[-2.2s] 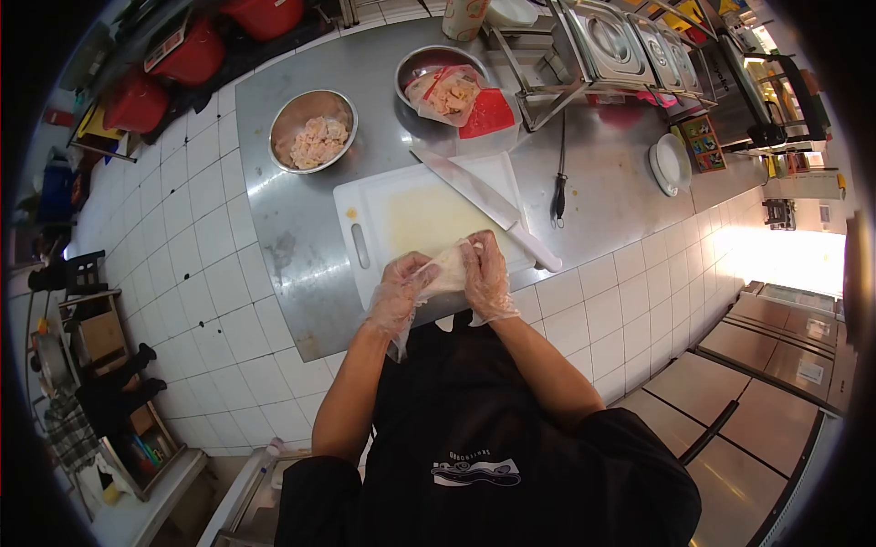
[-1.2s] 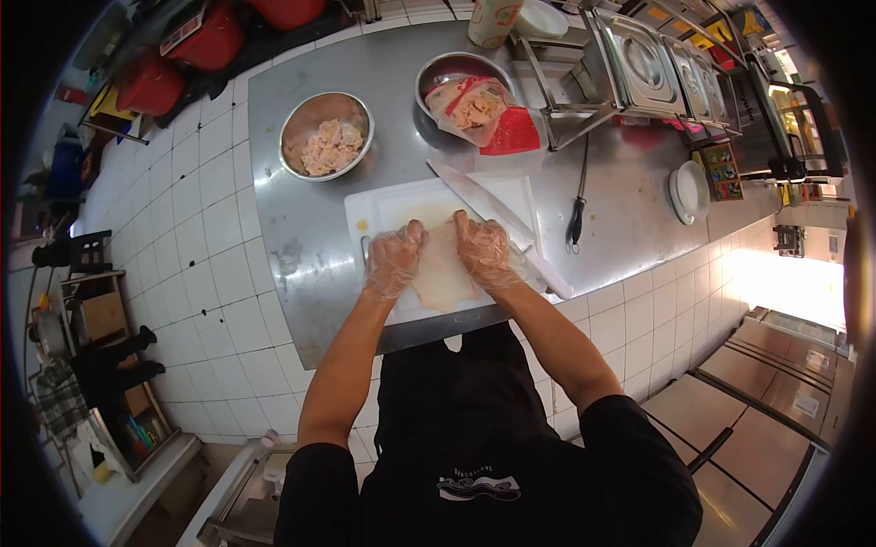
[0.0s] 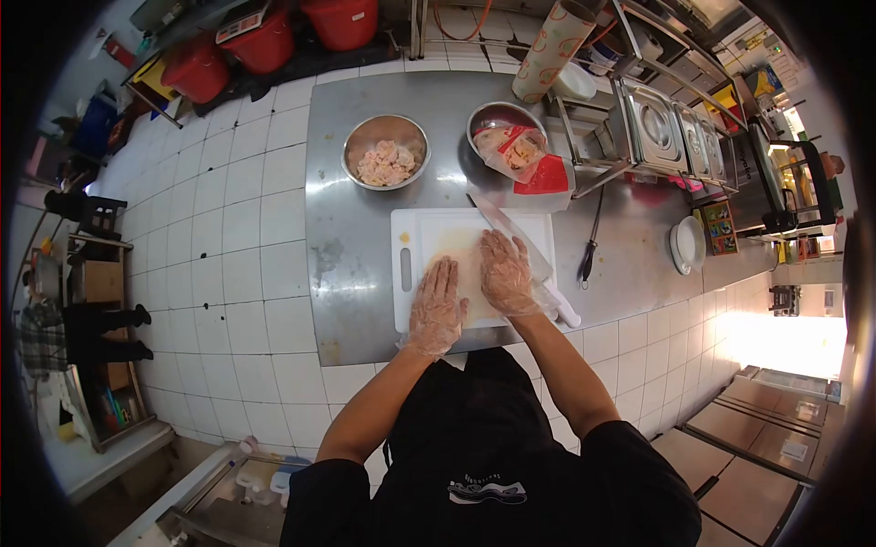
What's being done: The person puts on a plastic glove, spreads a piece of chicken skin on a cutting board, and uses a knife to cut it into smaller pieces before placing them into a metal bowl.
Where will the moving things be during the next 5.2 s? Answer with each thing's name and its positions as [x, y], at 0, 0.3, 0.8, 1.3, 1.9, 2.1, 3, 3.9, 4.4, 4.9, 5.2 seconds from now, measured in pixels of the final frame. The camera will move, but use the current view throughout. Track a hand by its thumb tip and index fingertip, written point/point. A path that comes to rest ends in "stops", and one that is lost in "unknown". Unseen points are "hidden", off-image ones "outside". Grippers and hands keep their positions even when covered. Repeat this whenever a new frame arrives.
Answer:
large knife with white handle: [531, 253] [531, 253] [602, 316] [606, 312] [579, 277] [578, 269] [527, 324] [680, 351] [729, 377] [689, 367] [723, 357]
large piece of chicken skin: [465, 271] [467, 262] [450, 280] [471, 279] stops
left hand: [465, 299]/[454, 263] [476, 301]/[470, 269] [512, 271]/[492, 243] [523, 299]/[493, 278] [517, 295]/[487, 269] [504, 294]/[474, 268] [381, 236]/[438, 207] [414, 293]/[484, 236] [592, 281]/[625, 197] [482, 278]/[556, 191] [475, 280]/[541, 212]
right hand: [487, 265]/[479, 240] [503, 265]/[498, 241] [578, 309]/[575, 294] [563, 306]/[565, 285] [542, 296]/[547, 267] [544, 291]/[551, 270] [509, 294]/[510, 303] [593, 305]/[584, 297] [603, 350]/[613, 326] [618, 360]/[622, 341] [643, 347]/[635, 345]

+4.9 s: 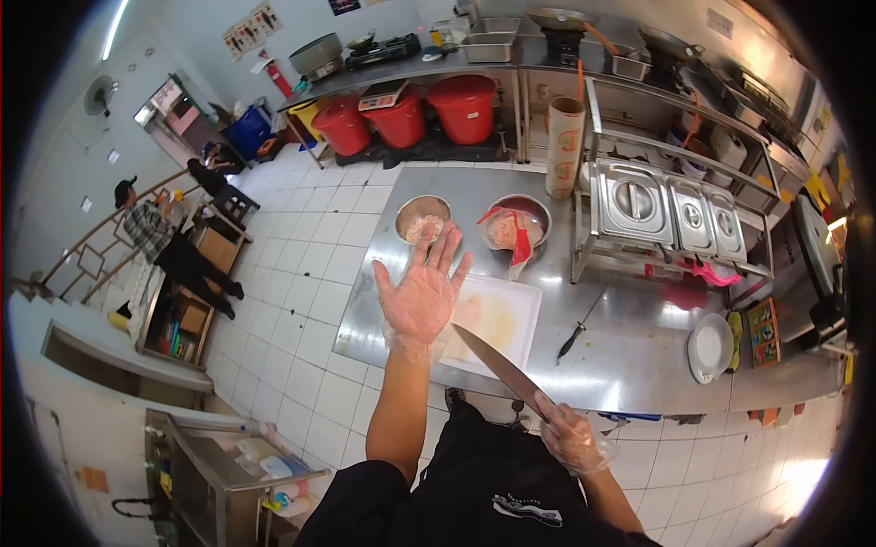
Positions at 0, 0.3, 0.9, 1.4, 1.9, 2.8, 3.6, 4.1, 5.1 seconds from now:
large knife with white handle: [513, 379] [547, 361] [452, 348] [484, 329] [458, 317] [460, 314] [462, 315] stops
left hand: [372, 259]/[433, 224] [378, 266]/[432, 240] [395, 269]/[461, 257] [386, 271]/[393, 271] [413, 261]/[415, 263] [474, 259]/[470, 244] stops
right hand: [544, 423]/[539, 395] [552, 401]/[555, 406] [467, 374]/[475, 396] [500, 355]/[507, 359] [474, 346]/[476, 341] [473, 345]/[475, 337] [473, 341]/[477, 332] stops

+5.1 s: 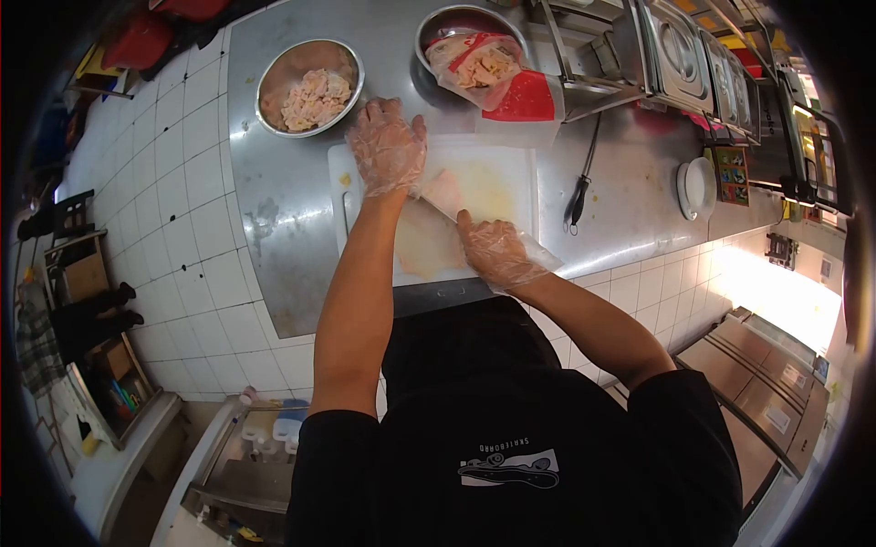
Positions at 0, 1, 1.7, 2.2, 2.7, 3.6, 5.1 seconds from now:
large knife with white handle: [442, 212] [435, 202] [445, 207] [435, 198] [449, 213] [552, 288] [526, 293]
large piece of chicken skin: [428, 230] [428, 218] [431, 220] [425, 215] [431, 211] [433, 236] [417, 230]
left hand: [414, 117]/[397, 103] [443, 236]/[396, 198] [447, 239]/[393, 203] [445, 236]/[388, 199] [446, 237]/[393, 198] [453, 211]/[439, 178] [426, 175]/[420, 171]
right hand: [471, 240]/[469, 221] [465, 233]/[471, 225] [468, 235]/[481, 229] [458, 225]/[469, 216] [477, 246]/[487, 239] [576, 315]/[582, 312] [546, 301]/[553, 309]

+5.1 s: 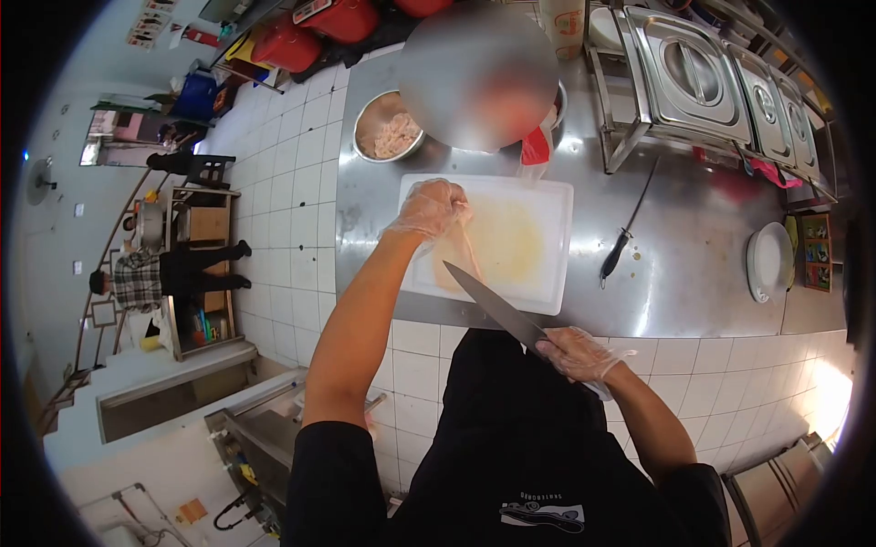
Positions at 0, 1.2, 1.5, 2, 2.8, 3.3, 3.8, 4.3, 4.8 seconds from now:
large knife with white handle: [517, 324] [467, 290] [467, 293] [468, 292] [498, 277] [515, 214] [480, 198] stops
large piece of chicken skin: [456, 253] [459, 249] [457, 253] [455, 259] [455, 259] [464, 265] [452, 256] [455, 275] [462, 253]
small strip of chicken skin: [461, 215] [475, 191] [472, 189] [477, 175] hidden hidden hidden hidden hidden
left hand: [460, 206]/[458, 202] [476, 180]/[476, 180] [471, 177]/[470, 176] [479, 166]/[478, 166] [378, 158]/[375, 141] [449, 240]/[452, 228] [444, 228]/[445, 230] [431, 242]/[435, 241] [425, 232]/[425, 228]
right hand: [537, 339]/[551, 353] [498, 331]/[510, 359] [499, 331]/[513, 356] [502, 328]/[518, 347] [535, 321]/[545, 330] [551, 269]/[558, 247] [445, 252]/[455, 237] [467, 300]/[475, 298] [494, 242]/[489, 232]

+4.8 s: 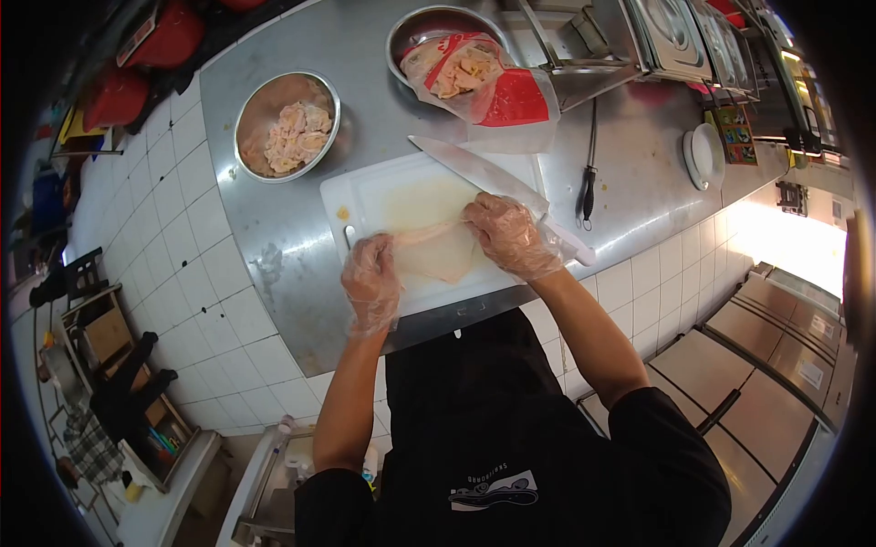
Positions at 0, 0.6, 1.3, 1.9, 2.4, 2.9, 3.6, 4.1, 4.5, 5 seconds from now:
large knife with white handle: [504, 185] [504, 185] [504, 185] [504, 185] [504, 185] [504, 185] [546, 194] [492, 258] [485, 245] [452, 184]
large piece of chicken skin: [434, 250] [433, 241] [456, 250] [465, 290] [440, 249] [443, 247] stops
left hand: [385, 245]/[385, 240] [377, 247]/[378, 240] [459, 225]/[450, 218] [437, 301]/[435, 294] [407, 227]/[406, 221] [401, 222]/[401, 208] [422, 231]/[417, 209] [384, 215]/[374, 192] [416, 274]/[413, 244] [416, 289]/[409, 259]
right hand: [475, 225]/[467, 216] [480, 208]/[475, 198] [470, 222]/[463, 210] [501, 278]/[493, 274] [476, 222]/[473, 212] [485, 206]/[480, 191] [546, 236]/[540, 203] [509, 273]/[509, 266] [506, 266]/[515, 263] [499, 231]/[499, 237]

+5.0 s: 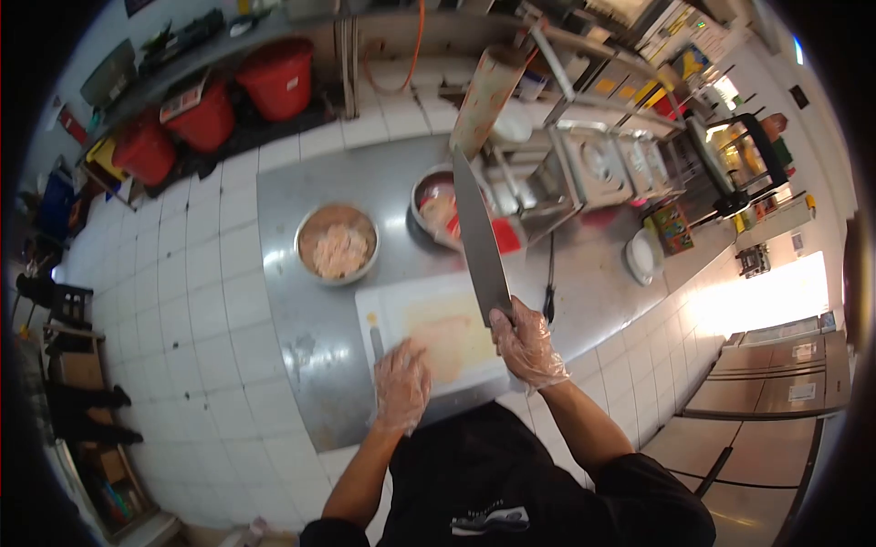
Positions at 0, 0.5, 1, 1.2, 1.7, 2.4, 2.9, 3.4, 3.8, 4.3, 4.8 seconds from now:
large knife with white handle: [487, 267] [593, 169] [684, 262] [691, 259] [550, 357] [570, 139] [468, 353] [447, 340] stops
left hand: [428, 373]/[423, 351] [477, 365]/[451, 330] [488, 341]/[454, 318] [502, 354]/[468, 334] [487, 382]/[454, 362] [479, 373]/[448, 367] [403, 334]/[401, 331] [448, 273]/[423, 245] [444, 267]/[417, 241] stops
right hand: [493, 313]/[492, 319] [629, 188]/[603, 189] [710, 295]/[688, 287] [718, 288]/[699, 283] [570, 381]/[564, 379] [599, 140]/[585, 148] [495, 388]/[501, 382] [470, 367]/[468, 354] stops

